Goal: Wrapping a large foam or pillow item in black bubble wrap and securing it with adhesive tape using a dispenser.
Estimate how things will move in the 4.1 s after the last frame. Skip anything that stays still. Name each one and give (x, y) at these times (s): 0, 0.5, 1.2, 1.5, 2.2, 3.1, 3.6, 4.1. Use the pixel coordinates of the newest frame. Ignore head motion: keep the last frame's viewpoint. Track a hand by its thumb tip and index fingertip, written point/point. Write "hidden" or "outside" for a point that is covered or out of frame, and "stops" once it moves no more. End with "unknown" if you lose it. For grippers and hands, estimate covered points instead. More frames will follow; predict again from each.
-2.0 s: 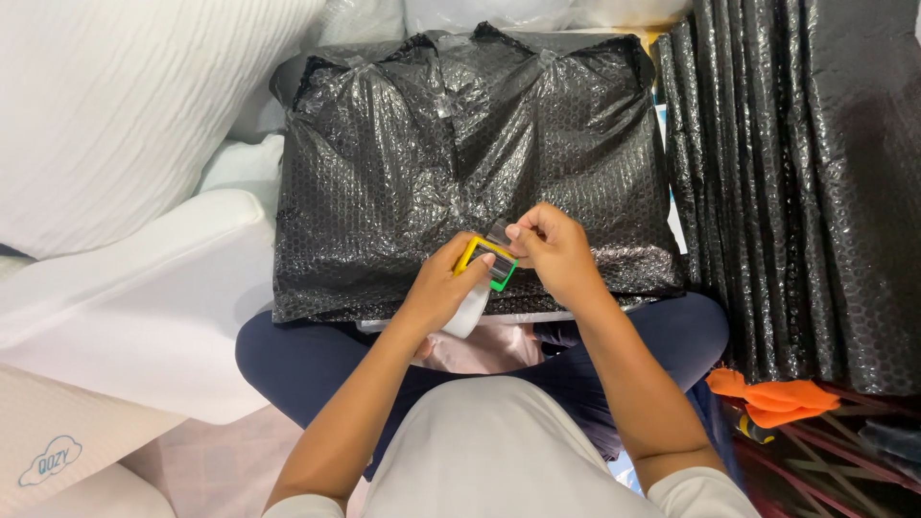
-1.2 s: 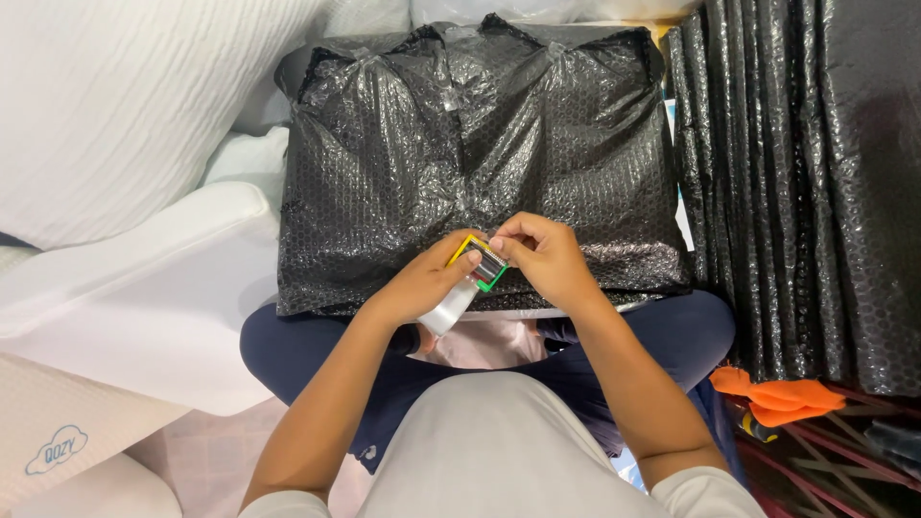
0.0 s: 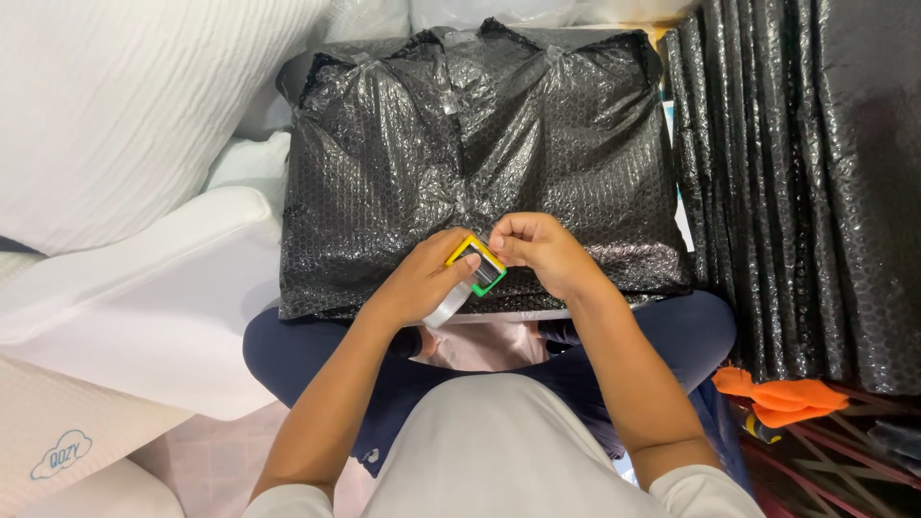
yellow, red and green tape dispenser: (466, 276) (447, 224) (517, 64) outside outside outside hidden hidden
strip of clear tape: hidden hidden hidden hidden (422, 102) (460, 261) (463, 311) (467, 332)
left hand: (477, 257)/(478, 253) (397, 185)/(429, 178) (337, 104)/(392, 77) (335, 85)/(377, 55) (419, 116)/(412, 85) (451, 245)/(458, 241) (457, 310)/(448, 251) (460, 335)/(466, 316)
right hand: (491, 240)/(493, 245) (505, 246)/(490, 238) (532, 103)/(523, 108) outside outside (460, 283)/(467, 223) (503, 270)/(467, 301) (475, 332)/(476, 326)

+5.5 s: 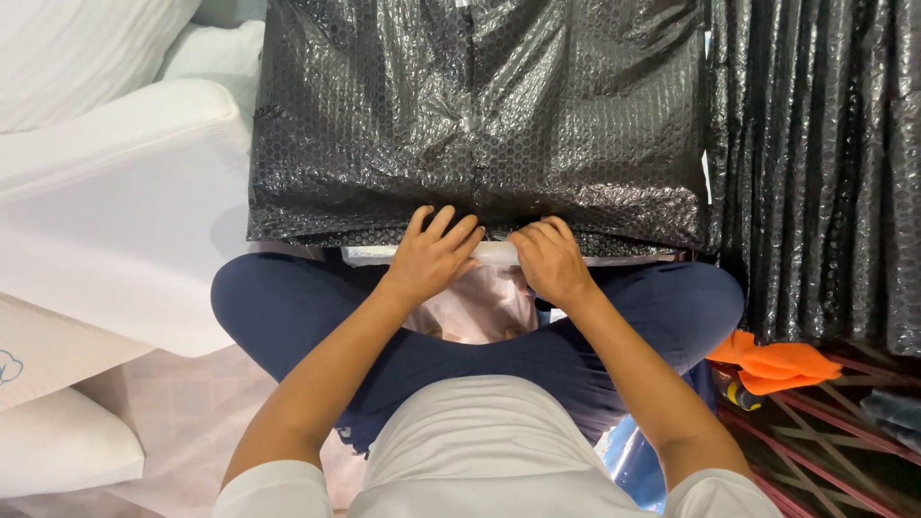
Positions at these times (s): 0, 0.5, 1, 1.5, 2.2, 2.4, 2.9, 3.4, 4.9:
black bubble-wrapped pillow package: (481, 115) (476, 111) (478, 106) (478, 109) (479, 116) (479, 115) (477, 114) (473, 110) (454, 123)
left hand: (483, 258)/(480, 229) (477, 233)/(481, 229) (488, 227)/(494, 224) (489, 221)/(492, 219) (490, 218)/(490, 220) (491, 218)/(493, 219) (492, 216)/(493, 214) (491, 216)/(492, 214) (489, 210)/(480, 213)
right hand: (514, 241)/(509, 236) (516, 245)/(513, 239) (517, 230)/(513, 231) (520, 234)/(515, 235) (524, 229)/(526, 232) (526, 229)/(526, 232) (511, 232)/(523, 227) (517, 216)/(522, 216) (511, 230)/(520, 229)

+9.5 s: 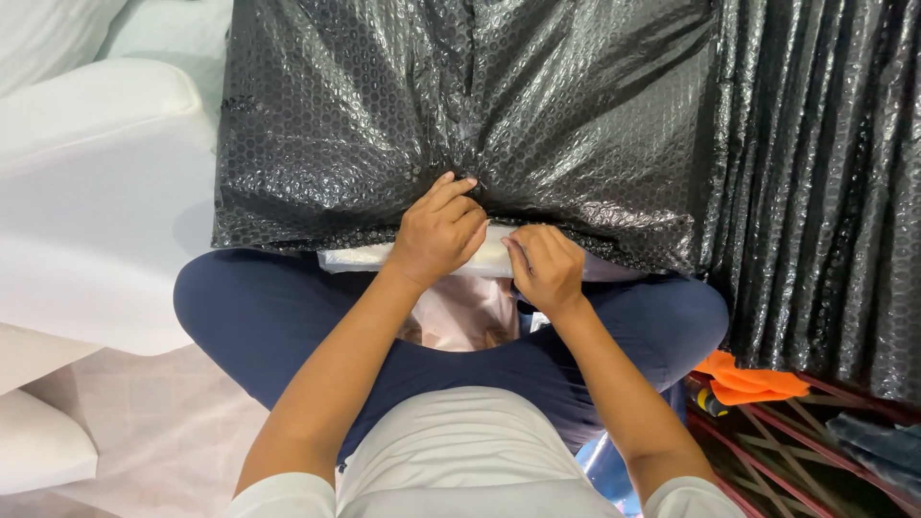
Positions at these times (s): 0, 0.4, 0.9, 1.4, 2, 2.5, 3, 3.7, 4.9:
black bubble-wrapped pillow package: (465, 112) (458, 113) (457, 115) (457, 113) (462, 114) (469, 113) (471, 115) (475, 120) (497, 100)
left hand: (487, 213)/(481, 214) (486, 213)/(478, 217) (487, 213)/(475, 216) (487, 214)/(475, 217) (482, 208)/(479, 197) (503, 217)/(476, 169) (494, 207)/(474, 165) (497, 205)/(474, 167) (492, 193)/(494, 166)
right hand: (508, 234)/(512, 235) (506, 223)/(508, 225) (502, 214)/(509, 216) (502, 210)/(511, 211) (499, 207)/(515, 208) (500, 209)/(531, 203) (504, 214)/(543, 205) (514, 210)/(536, 207) (548, 209)/(566, 173)

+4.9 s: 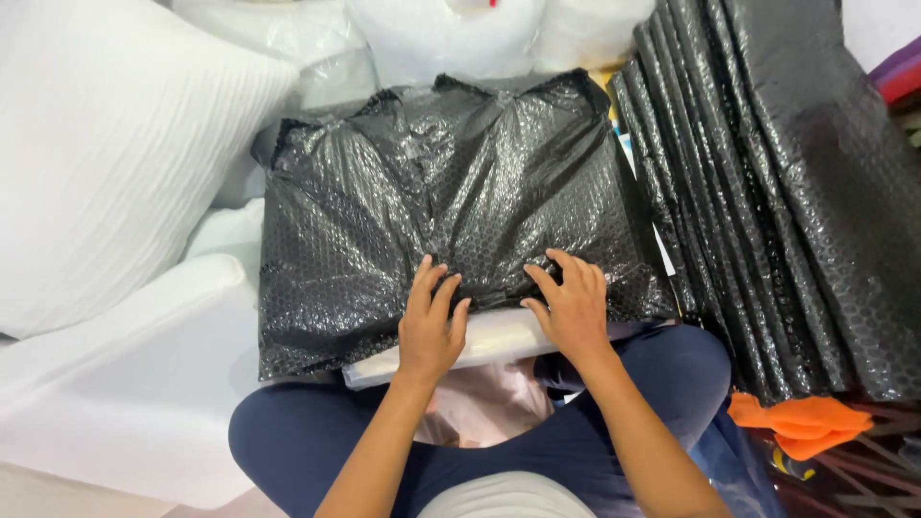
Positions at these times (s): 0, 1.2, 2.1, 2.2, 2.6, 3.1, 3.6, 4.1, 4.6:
yellow, red and green tape dispenser: (472, 6) (472, 6) (445, 128) (427, 189) (420, 285) (441, 329) (448, 347) (444, 351) (442, 354)
black bubble-wrapped pillow package: (453, 227) (415, 210) stops
left hand: (465, 297)/(459, 276) (380, 191)/(379, 171) (377, 197)/(366, 181) (363, 201)/(369, 184) (366, 279)/(381, 253) (414, 312)/(417, 283) (425, 315)/(433, 302) (425, 316)/(435, 303) (432, 329)/(437, 310)
right hand: (525, 297)/(527, 265) (476, 52)/(485, 3) (449, 171)/(457, 148) (441, 237)/(443, 215) (449, 297)/(457, 257) (435, 297)/(441, 298) (444, 314)/(454, 315) (451, 308)/(458, 314) (452, 313)/(456, 312)

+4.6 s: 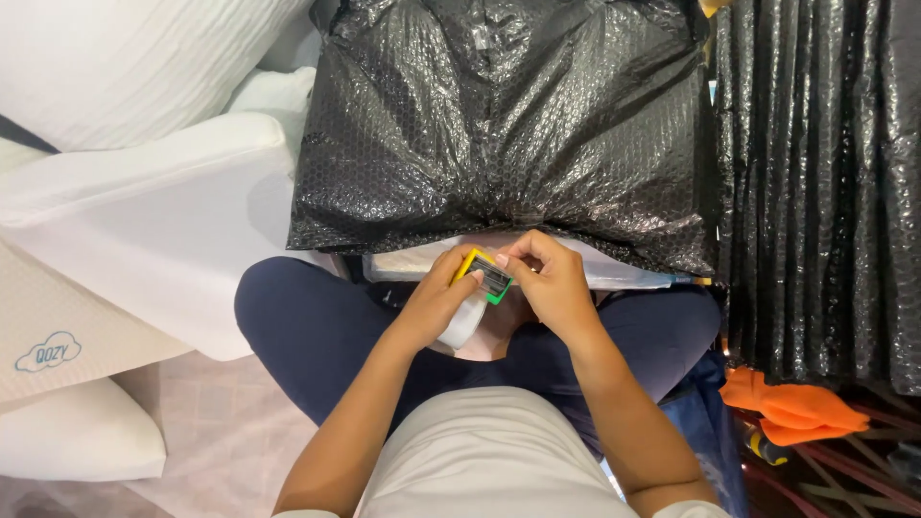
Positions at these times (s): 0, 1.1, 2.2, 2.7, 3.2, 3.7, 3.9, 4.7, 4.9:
yellow, red and green tape dispenser: (473, 295) (471, 298) (471, 298) (471, 299) (470, 296) (460, 279) (452, 235) (513, 45) outside
left hand: (480, 274)/(486, 253) (481, 277)/(480, 270) (479, 271)/(486, 269) (482, 272)/(488, 266) (482, 272)/(492, 267) (463, 246)/(487, 242) (416, 183)/(459, 190) (375, 56)/(416, 31) (378, 27)/(405, 3)
right hand: (501, 260)/(507, 260) (492, 268)/(495, 260) (500, 277)/(500, 275) (500, 268)/(501, 271) (497, 263)/(499, 266) (524, 222)/(522, 228) (506, 255)/(489, 238) (542, 102)/(533, 101) outside

